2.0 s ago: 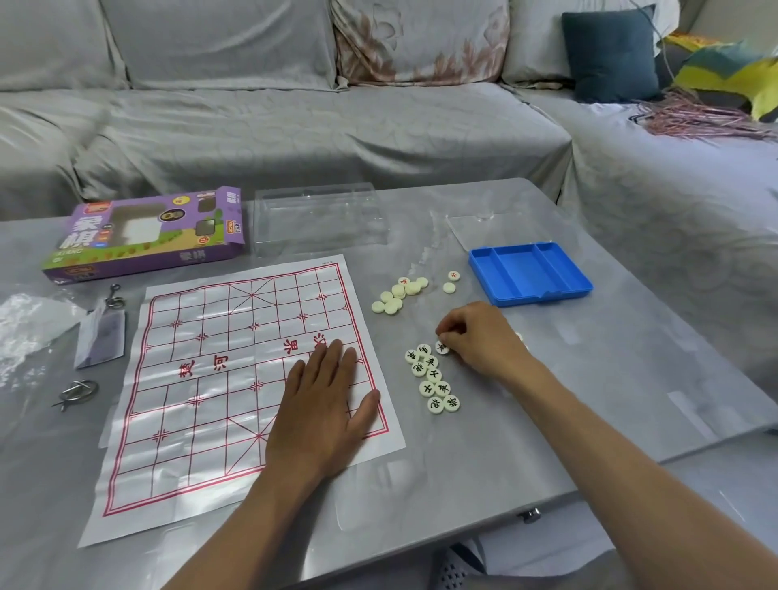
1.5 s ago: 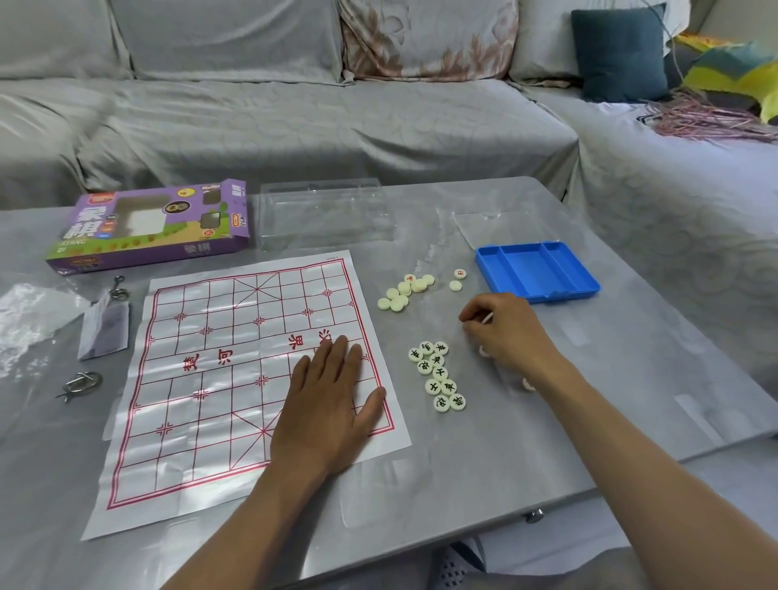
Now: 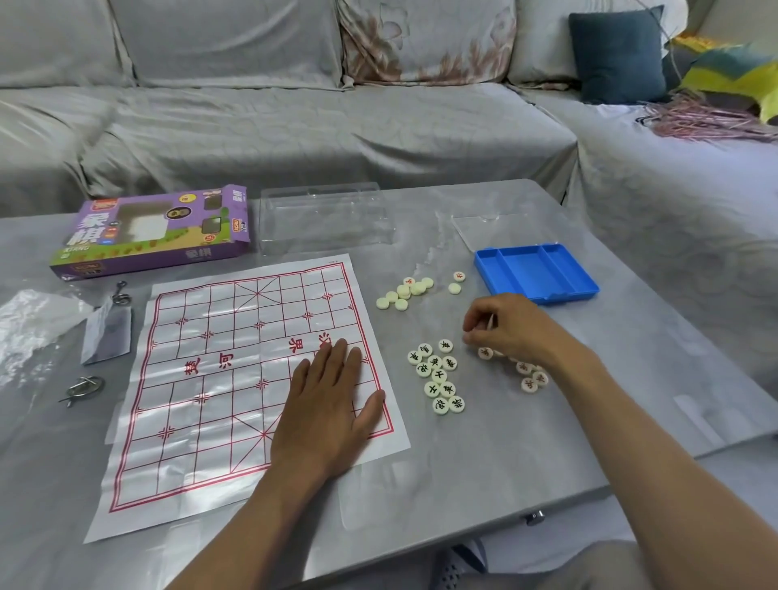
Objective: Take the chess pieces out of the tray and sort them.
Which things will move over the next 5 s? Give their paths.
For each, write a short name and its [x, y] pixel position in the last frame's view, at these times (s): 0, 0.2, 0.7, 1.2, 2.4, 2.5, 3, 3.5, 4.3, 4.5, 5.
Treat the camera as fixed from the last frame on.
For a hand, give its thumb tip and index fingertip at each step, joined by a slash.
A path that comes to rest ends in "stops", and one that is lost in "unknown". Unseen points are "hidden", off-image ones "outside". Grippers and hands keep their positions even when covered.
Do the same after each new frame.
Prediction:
round chess piece with black character: [401, 304] [401, 304] [402, 298] [419, 305] [435, 336] stops
round chess piece with red character: [416, 290] [416, 290] hidden hidden hidden hidden [445, 303] [444, 352] stops
round chess piece with black character: [421, 287] [421, 287] [421, 287] [421, 287] [421, 287] [421, 287] [421, 287] [421, 287] [435, 302] [457, 346] [454, 363]
right hand: [462, 343]/[465, 337] [481, 354]/[479, 349] [406, 299]/[411, 302] [431, 295]/[431, 309] [431, 300]/[414, 275] [423, 302]/[403, 280] [445, 307]/[434, 299] [455, 341]/[448, 335] [446, 296]/[434, 293] [464, 338]/[455, 341] [450, 350]/[449, 350]

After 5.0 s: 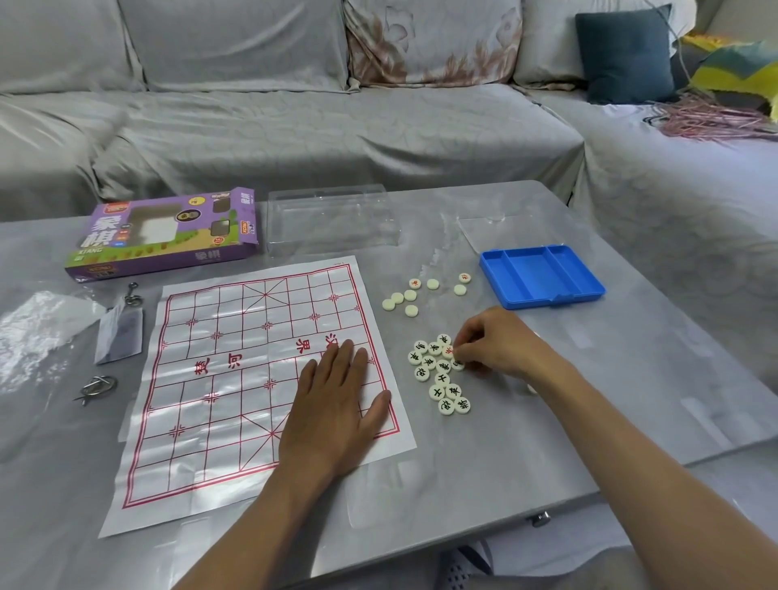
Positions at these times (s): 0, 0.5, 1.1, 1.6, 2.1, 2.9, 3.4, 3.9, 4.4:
round chess piece with red character: [450, 352] [456, 339] [494, 341] hidden hidden hidden hidden hidden hidden
round chess piece with red character: [411, 310] [411, 310] [411, 310] [411, 310] [412, 306] [492, 340] [506, 331] hidden hidden
round chess piece with black character: [410, 294] [410, 294] [410, 294] [410, 294] [410, 294] [410, 294] [409, 295] [443, 302] [457, 359]
round chess piece with red character: [415, 283] [415, 283] [415, 283] [415, 283] [415, 283] [415, 283] [414, 282] [439, 293] [439, 289]
right hand: [455, 351]/[455, 351] [469, 333]/[472, 329] [481, 354]/[487, 335] [453, 349]/[443, 329] [415, 303]/[413, 308] [502, 330]/[490, 332] [423, 307]/[408, 291] [446, 290]/[441, 302] [454, 347]/[455, 354]

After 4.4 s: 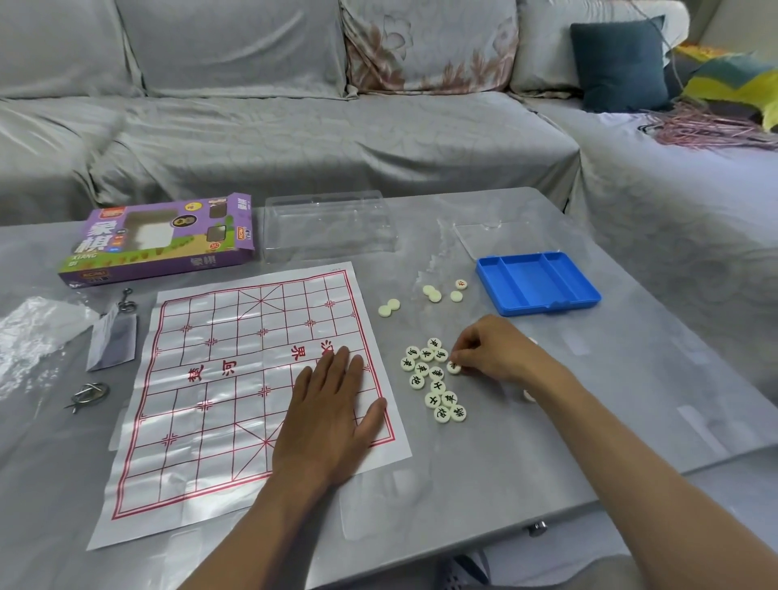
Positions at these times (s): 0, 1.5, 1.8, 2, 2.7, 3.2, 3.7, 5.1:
round chess piece with red character: [435, 296] [484, 345] [488, 351] [487, 354] hidden hidden hidden hidden
round chess piece with red character: [456, 296] [456, 296] [456, 296] [456, 296] [446, 308] [480, 360] hidden hidden
right hand: [450, 354]/[451, 361] [485, 330]/[486, 342] [484, 338]/[486, 342] [484, 351]/[489, 349] [449, 304]/[447, 305] [478, 350]/[473, 357] [487, 365]/[488, 361] [449, 314]/[437, 294]

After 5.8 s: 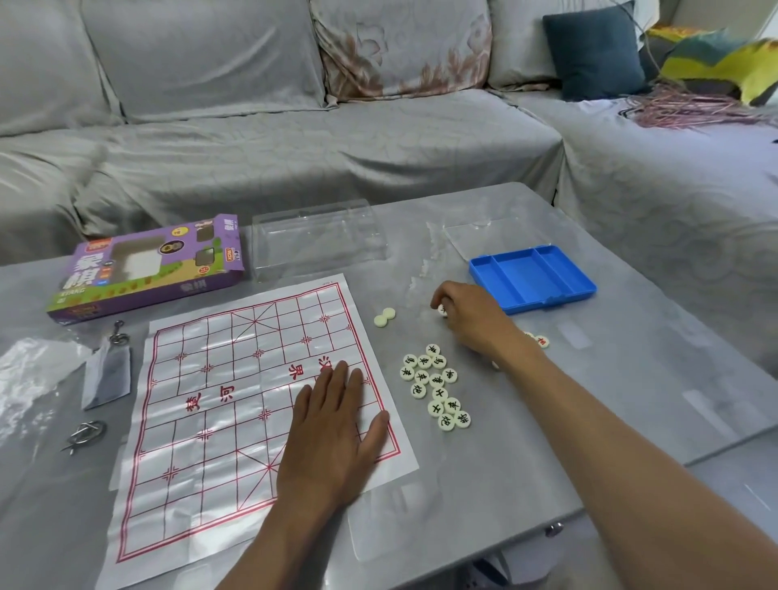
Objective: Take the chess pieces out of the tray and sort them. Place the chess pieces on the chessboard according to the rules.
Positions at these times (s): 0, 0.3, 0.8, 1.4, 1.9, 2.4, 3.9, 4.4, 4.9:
round chess piece with black character: [442, 310] [468, 364] [456, 383] [446, 381] [446, 381] [446, 381] [446, 381] [446, 381] hidden
round chess piece with red character: [389, 313] [389, 313] [389, 313] [392, 317] [463, 343] [488, 373] hidden hidden [502, 376]
round chess piece with black character: [381, 320] [381, 320] [381, 320] [381, 320] [381, 320] [381, 320] [467, 376] [458, 387] [458, 387]
left hand: [381, 409]/[355, 359] [381, 410]/[357, 360] [382, 410]/[357, 360] [380, 408]/[354, 357] [378, 409]/[355, 360] [380, 409]/[357, 361] [379, 407]/[355, 360] [380, 411]/[359, 392] [356, 429]/[355, 416]
right hand: [446, 303]/[434, 309] [472, 352]/[456, 364] [458, 381]/[452, 370] [404, 319]/[389, 310] [464, 333]/[458, 344] [481, 370]/[485, 366] [472, 368]/[460, 369] [429, 353]/[429, 357] [368, 438]/[360, 432]

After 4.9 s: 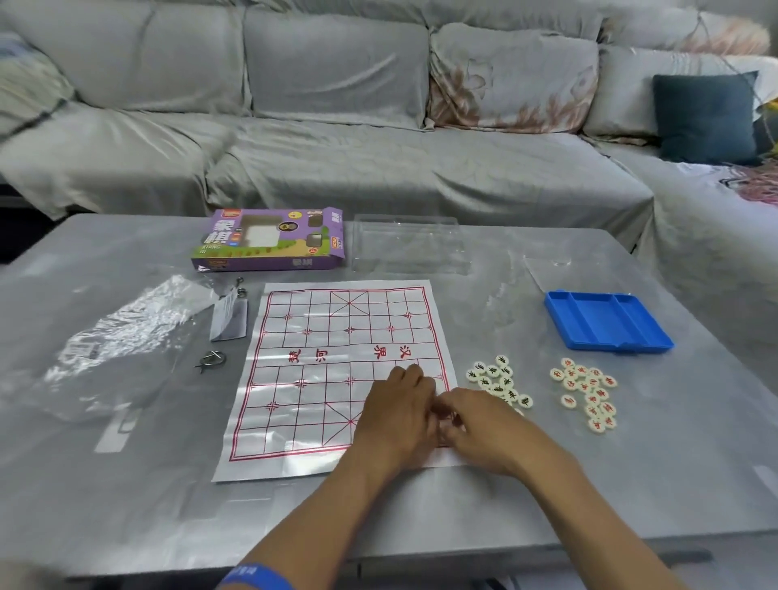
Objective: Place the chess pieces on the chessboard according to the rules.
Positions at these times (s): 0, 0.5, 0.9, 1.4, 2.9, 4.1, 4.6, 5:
round chess piece with black character: hidden hidden hidden [511, 427] [389, 427] [393, 432] stops
round chess piece with black character: hidden hidden hidden [529, 429] [446, 431] [429, 446] stops
round chess piece with black character: hidden hidden hidden hidden [535, 415] [518, 411] [525, 417] [467, 443]
left hand: [434, 411]/[427, 402] [376, 422]/[373, 402] [379, 437]/[374, 401] [516, 432]/[513, 406] [404, 427]/[403, 427] [305, 409]/[308, 398] stops
right hand: [442, 421]/[433, 415] [433, 431]/[435, 415] [452, 437]/[448, 419] [523, 430]/[519, 416] [430, 416]/[432, 415] [506, 398]/[511, 395] [519, 400]/[522, 402] [450, 425]/[454, 427]

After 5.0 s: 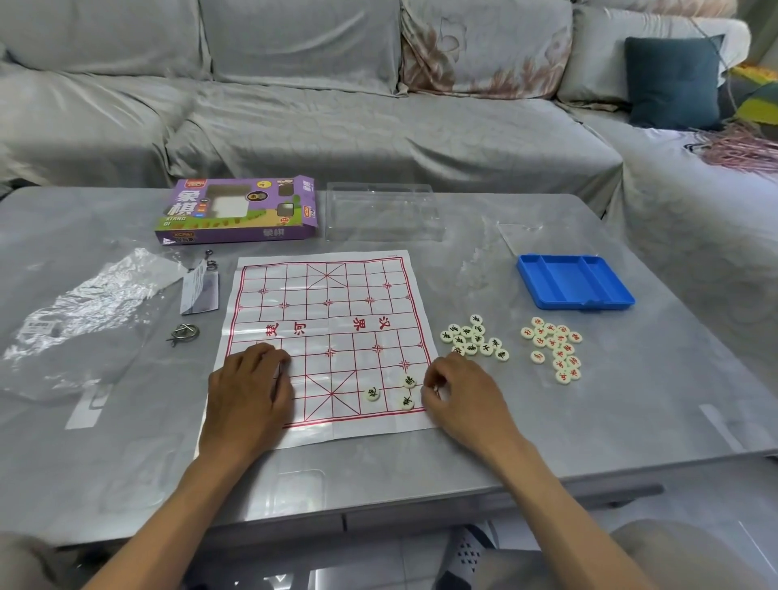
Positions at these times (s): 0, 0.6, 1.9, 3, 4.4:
round chess piece with black character: [436, 389] [360, 380] stops
round chess piece with black character: hidden [491, 368] [404, 372] [366, 370] [366, 370]
round chess piece with black character: hidden hidden [482, 356] [482, 352] [342, 380]
left hand: [283, 376]/[286, 365] [283, 375]/[286, 365] [283, 377]/[286, 366] [296, 406]/[294, 366] [296, 406]/[294, 366]
right hand: [426, 383]/[430, 385] [487, 361]/[487, 352] [416, 359]/[415, 365] [479, 347]/[483, 338] [451, 347]/[444, 343]

